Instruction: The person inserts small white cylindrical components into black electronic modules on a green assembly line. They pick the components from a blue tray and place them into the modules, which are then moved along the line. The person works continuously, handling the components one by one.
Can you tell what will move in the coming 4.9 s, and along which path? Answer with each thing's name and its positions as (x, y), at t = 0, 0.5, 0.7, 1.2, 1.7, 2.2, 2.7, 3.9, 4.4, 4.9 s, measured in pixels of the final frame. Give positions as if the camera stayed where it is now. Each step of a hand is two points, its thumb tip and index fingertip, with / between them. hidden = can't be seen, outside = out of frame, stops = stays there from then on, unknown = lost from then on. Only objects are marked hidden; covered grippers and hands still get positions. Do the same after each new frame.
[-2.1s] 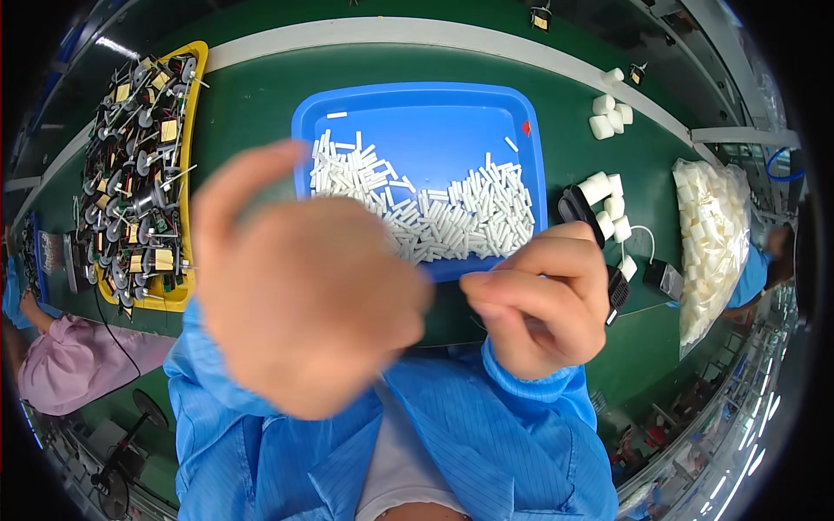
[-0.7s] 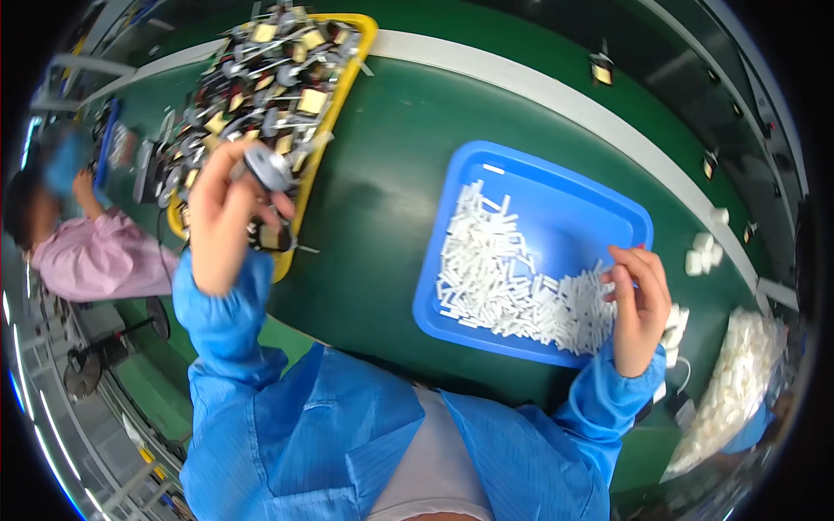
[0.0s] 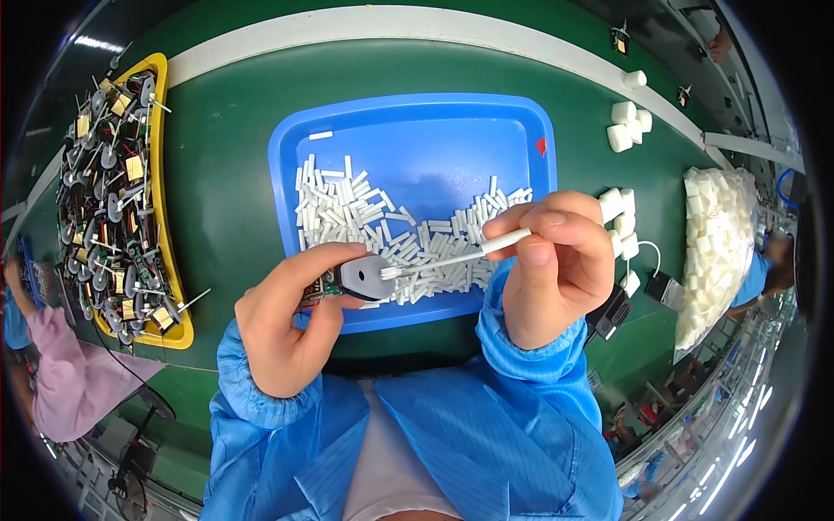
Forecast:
black electronic module: (352, 280) (366, 288) (371, 294) (403, 295) outside (628, 29) stops
black electronic module: hidden hidden hidden (138, 43) (138, 43) (168, 15) hidden (375, 287) outside outside
small white tube: (506, 240) (432, 285) (434, 300) (433, 308) outside outside stops
small white tube: hidden hidden hidden hidden hidden hidden hidden (413, 261) outside outside
left hand: (324, 295)/(348, 245) (328, 312)/(352, 266) (314, 326)/(348, 278) (362, 335)/(392, 301) outside (175, 30)/(180, 12) outside (392, 289)/(385, 258) outside (208, 29)/outside
right hand: (508, 245)/(533, 218) (451, 284)/(440, 264) (449, 304)/(443, 284) (443, 309)/(445, 290) (502, 206)/(497, 189) (483, 212)/(481, 193) (425, 224)/(427, 208) (419, 258)/(428, 249) (508, 184)/(502, 153) (488, 195)/(479, 184)

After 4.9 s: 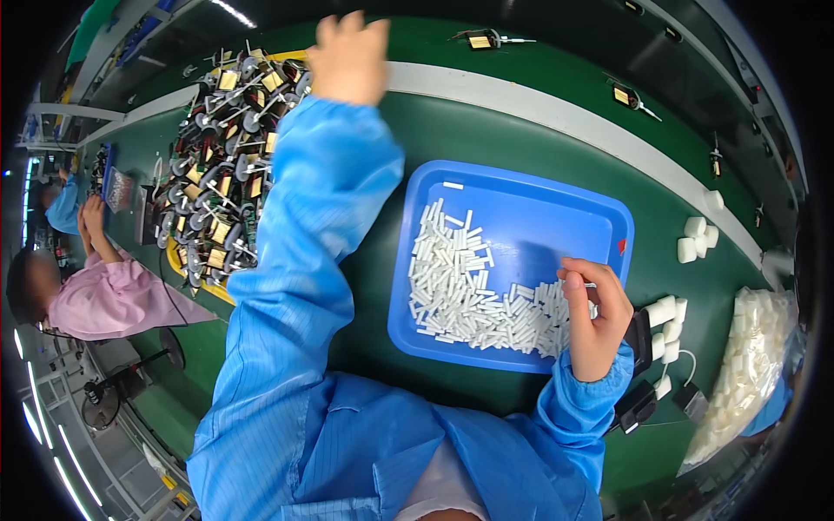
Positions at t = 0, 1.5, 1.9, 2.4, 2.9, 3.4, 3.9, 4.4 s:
black electronic module: hidden (433, 294) (435, 302) (458, 314) (456, 29) (504, 60) stops
black electronic module: hidden hidden hidden hidden hidden (299, 80) (301, 55) (477, 279)
small white tube: hidden (560, 283) (522, 300) (505, 312) (476, 26) (534, 57) stops
small white tube: hidden hidden hidden hidden hidden hidden (469, 251) (590, 283)
left hand: (370, 51)/(377, 21) (472, 311)/(482, 281) (472, 322)/(486, 286) (501, 340)/(504, 293) (470, 46)/(463, 25) (290, 80)/(305, 65) (298, 59)/(292, 45) (500, 300)/(508, 267)
right hand: (572, 274)/(568, 264) (564, 292)/(566, 268) (535, 297)/(539, 278) (517, 309)/(522, 298) (546, 275)/(542, 263) (538, 285)/(536, 274) (492, 268)/(481, 251) (591, 291)/(600, 261)

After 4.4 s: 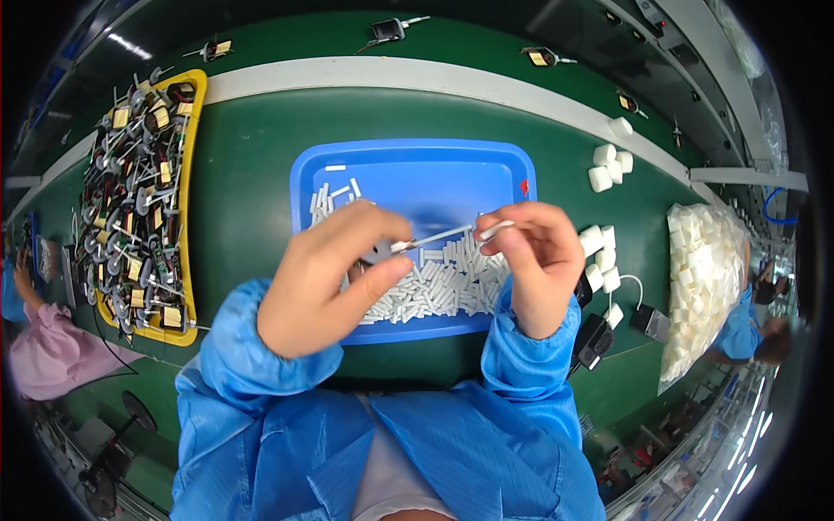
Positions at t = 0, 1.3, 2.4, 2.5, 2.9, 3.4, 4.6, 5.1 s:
black electronic module: (374, 253) hidden (389, 115) (366, 47) (552, 71) stops
black electronic module: (218, 49) (218, 49) (218, 49) (218, 49) (342, 28) (331, 35) (373, 291) (372, 297)
small white tube: (495, 231) (426, 272) (420, 109) (397, 46) (545, 60) stops
small white tube: hidden hidden hidden hidden (403, 240) (411, 244) (480, 257) (443, 279)
left hand: (393, 264)/(395, 230) (410, 294)/(408, 260) (405, 138)/(397, 107) (393, 63)/(384, 40) (345, 14)/(329, 6) (351, 21)/(330, 15) (343, 303)/(374, 262) (346, 303)/(379, 266)
right hand: (492, 236)/(494, 204) (422, 271)/(431, 266) (476, 224)/(483, 196) (465, 221)/(470, 194) (460, 225)/(455, 215) (416, 245)/(406, 227) (480, 267)/(486, 244) (449, 282)/(452, 263)

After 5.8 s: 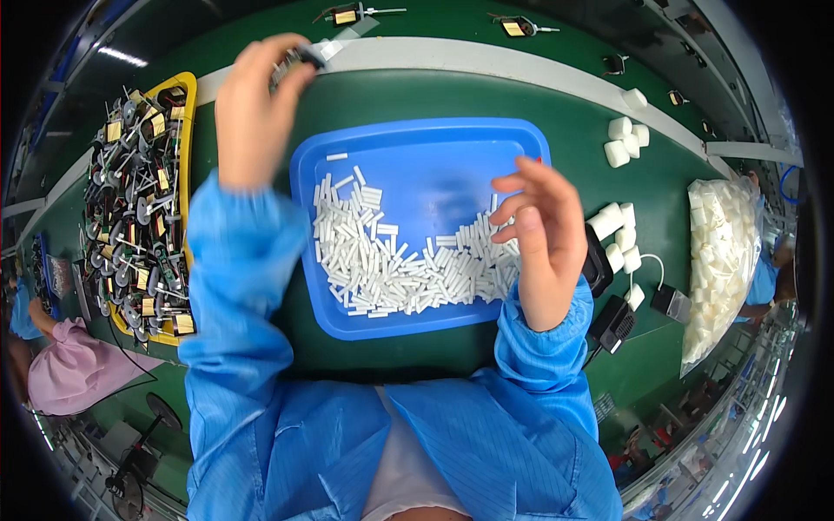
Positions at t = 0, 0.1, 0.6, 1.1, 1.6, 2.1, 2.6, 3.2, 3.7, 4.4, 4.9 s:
black electronic module: (300, 60) (269, 27) (339, 6) stops
black electronic module: (345, 16) (345, 16) (373, 21) (399, 5) (338, 235) (367, 286) (332, 173) outside (480, 11) stops
black electronic module: hidden hidden hidden hidden hidden hidden (158, 72) (158, 72) (215, 30) (370, 288) (367, 278)
small white tube: (336, 44) (297, 10) outside outside outside outside hidden hidden hidden hidden hidden
small white tube: hidden hidden (440, 237) (468, 239) (513, 242) (446, 257) (415, 260) outside outside stops
small white tube: hidden hidden hidden hidden hidden hidden hidden hidden hidden (478, 267) (469, 247)
left hand: (303, 86)/(299, 61) (279, 36)/(267, 22) (365, 22)/(378, 2) (358, 22)/(355, 1) (336, 248)/(345, 202) (385, 299)/(379, 266) (384, 274)/(386, 251) (341, 15)/outside (227, 37)/(221, 27) (400, 314)/(386, 274) (396, 291)/(383, 256)
right hand: (492, 217)/(499, 168) (485, 215)/(482, 179) (455, 239)/(448, 229) (436, 243)/(429, 228) (461, 241)/(460, 214) (444, 267)/(446, 244) (416, 259)/(426, 254) (467, 213)/(461, 202) (446, 227)/(444, 215) (491, 256)/(491, 231) (480, 248)/(482, 228)

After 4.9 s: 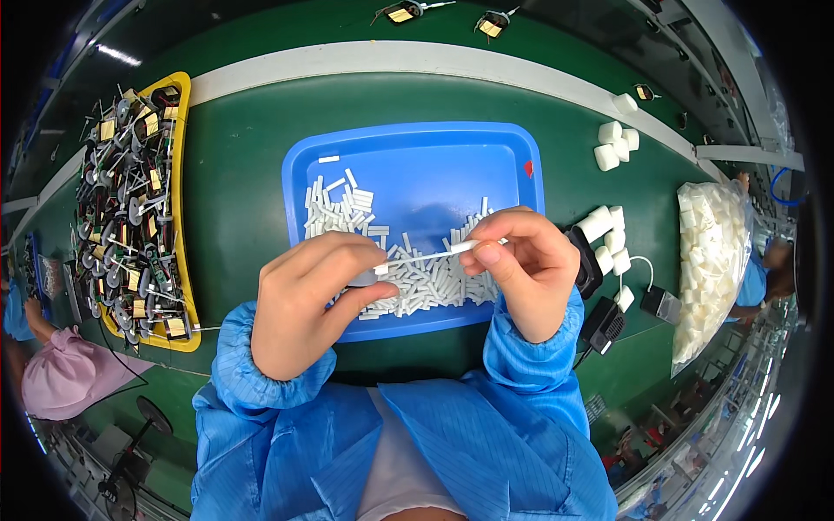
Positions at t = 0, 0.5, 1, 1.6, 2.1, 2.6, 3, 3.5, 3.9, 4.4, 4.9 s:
black electronic module: (361, 277) (384, 275) (340, 36) (608, 59) stops
black electronic module: hidden hidden hidden hidden hidden (281, 249) (311, 294) (333, 308) (349, 272) (332, 12) (509, 27)
small white tube: (464, 246) (419, 256) (374, 30) (340, 6) (340, 6) (340, 6) hidden hidden hidden hidden hidden
small white tube: hidden hidden hidden hidden hidden hidden (467, 224) (411, 264) (406, 225) hidden hidden
left hand: (389, 291)/(376, 256) (406, 289)/(395, 256) (361, 62)/(349, 31) (175, 90)/(186, 57) (165, 60)/(155, 57) (317, 259)/(287, 208) (352, 301)/(324, 281) (378, 305)/(368, 284) (372, 265)/(387, 248) (326, 32)/outside (168, 193)/(156, 163)
right hand: (474, 249)/(475, 229) (429, 252)/(439, 243) (481, 199)/(493, 160) (458, 219)/(453, 209) (443, 226)/(439, 216) (416, 241)/(406, 222) (467, 233)/(462, 204) (413, 265)/(413, 253) (445, 237)/(444, 201) (452, 223)/(443, 217) (439, 241)/(429, 234)

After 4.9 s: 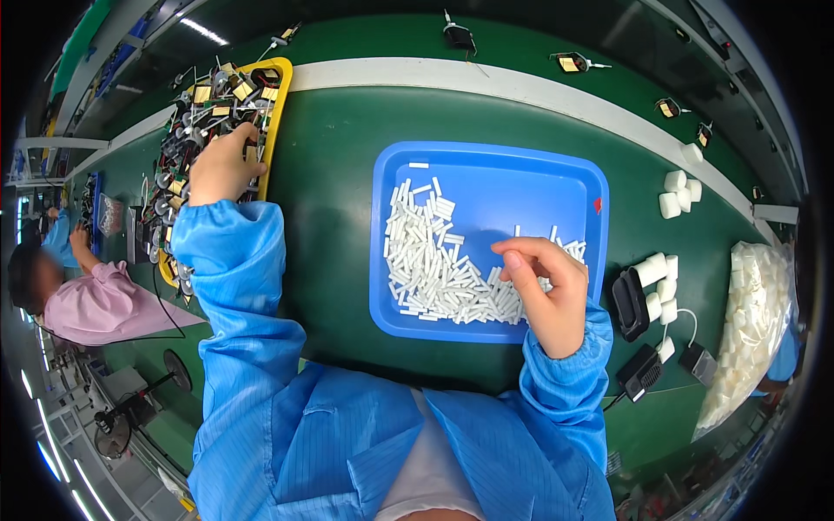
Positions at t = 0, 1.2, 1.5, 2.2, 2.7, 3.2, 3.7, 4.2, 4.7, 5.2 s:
black electronic module: (250, 150) (388, 228) (394, 200) (433, 265) (471, 275) (347, 22) (363, 24) (408, 32) stops
black electronic module: (284, 35) (284, 35) (284, 35) (284, 35) (284, 35) (284, 35) (443, 7) (406, 223) (390, 282) (419, 292)
small white tube: hidden (514, 236) (503, 245) (545, 258) (507, 278) hidden hidden hidden hidden hidden
small white tube: hidden hidden hidden hidden hidden hidden (454, 238) (485, 251) (523, 270) (484, 279)
left hand: (256, 165)/(248, 136) (423, 236)/(427, 238) (411, 203)/(428, 197) (427, 283)/(430, 260) (452, 283)/(478, 291) (337, 37)/(357, 12) (422, 22)/outside (445, 245)/(434, 195) (428, 308)/(416, 268) (461, 307)/(471, 274)
right hand: (510, 257)/(502, 249) (514, 238)/(512, 219) (505, 251)/(507, 231) (543, 266)/(547, 243) (505, 279)/(511, 265) (547, 232)/(548, 220) (483, 249)/(477, 237) (490, 262)/(490, 247) (525, 276)/(528, 257) (490, 270)/(500, 264)

